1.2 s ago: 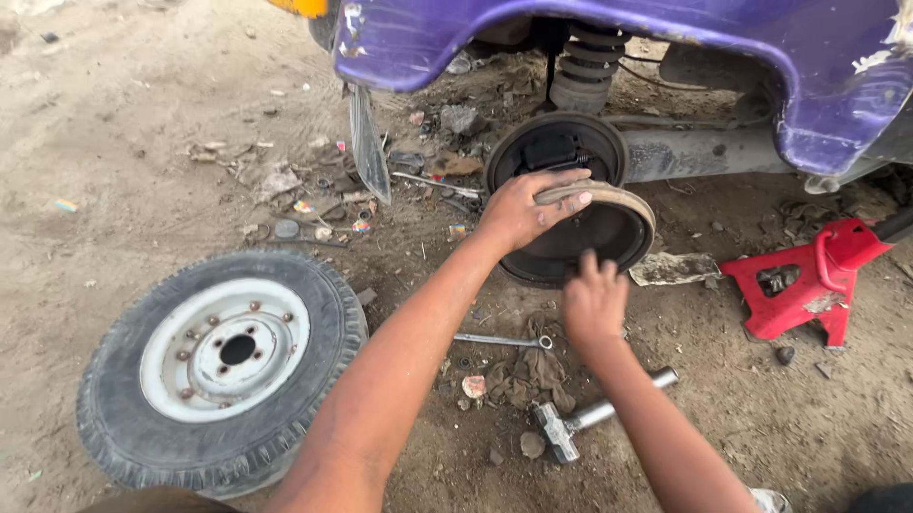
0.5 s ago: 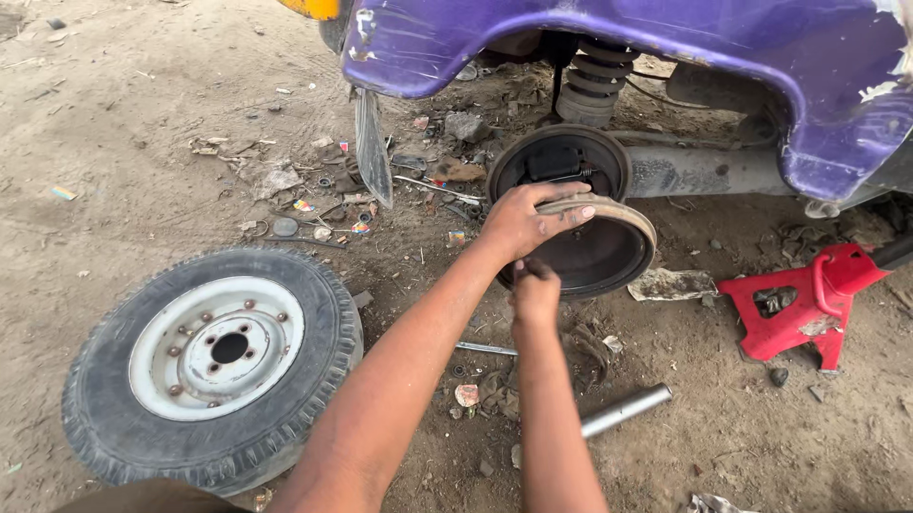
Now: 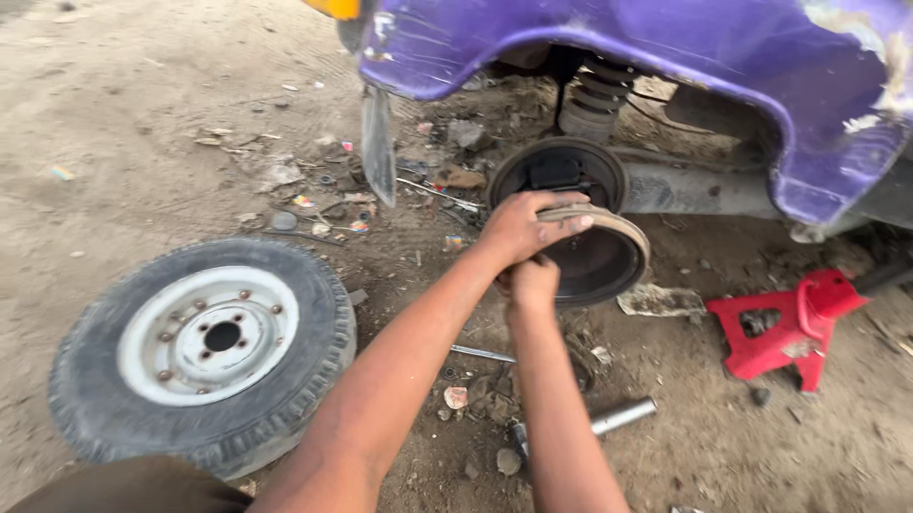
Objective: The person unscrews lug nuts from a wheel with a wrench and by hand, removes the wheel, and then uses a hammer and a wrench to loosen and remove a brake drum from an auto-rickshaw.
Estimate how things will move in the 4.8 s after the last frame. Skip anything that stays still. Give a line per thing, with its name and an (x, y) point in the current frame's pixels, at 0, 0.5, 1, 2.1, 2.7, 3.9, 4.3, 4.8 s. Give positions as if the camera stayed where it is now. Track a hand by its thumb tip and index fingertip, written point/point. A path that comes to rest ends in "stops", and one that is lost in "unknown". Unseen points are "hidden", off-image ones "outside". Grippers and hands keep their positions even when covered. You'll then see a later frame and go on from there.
left hand: (587, 226)/(579, 201) (592, 226)/(572, 199) (584, 226)/(558, 205) (606, 216)/(614, 190) (622, 232)/(620, 206) (589, 224)/(591, 194) stops
right hand: (505, 260)/(502, 263) (517, 281)/(522, 269) (591, 309)/(594, 307) (528, 287)/(529, 273) (527, 279)/(538, 271) (527, 286)/(526, 266) (595, 298)/(600, 297) (531, 296)/(528, 295)

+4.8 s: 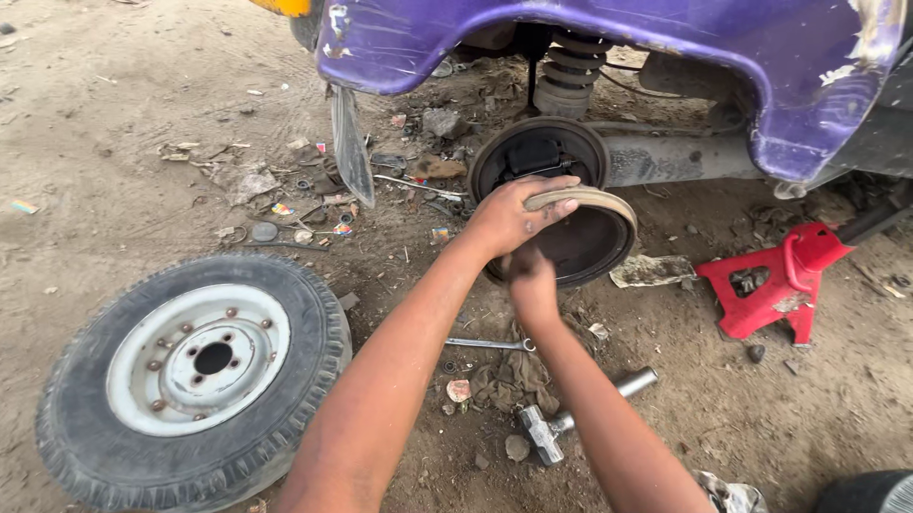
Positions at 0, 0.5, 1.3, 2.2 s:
left hand: (574, 209)/(574, 182) (567, 202)/(566, 173) (580, 214)/(563, 189) (470, 260)/(431, 237)
right hand: (519, 284)/(517, 282) (505, 262)/(501, 260) (520, 264)/(516, 266) (556, 293)/(549, 281)

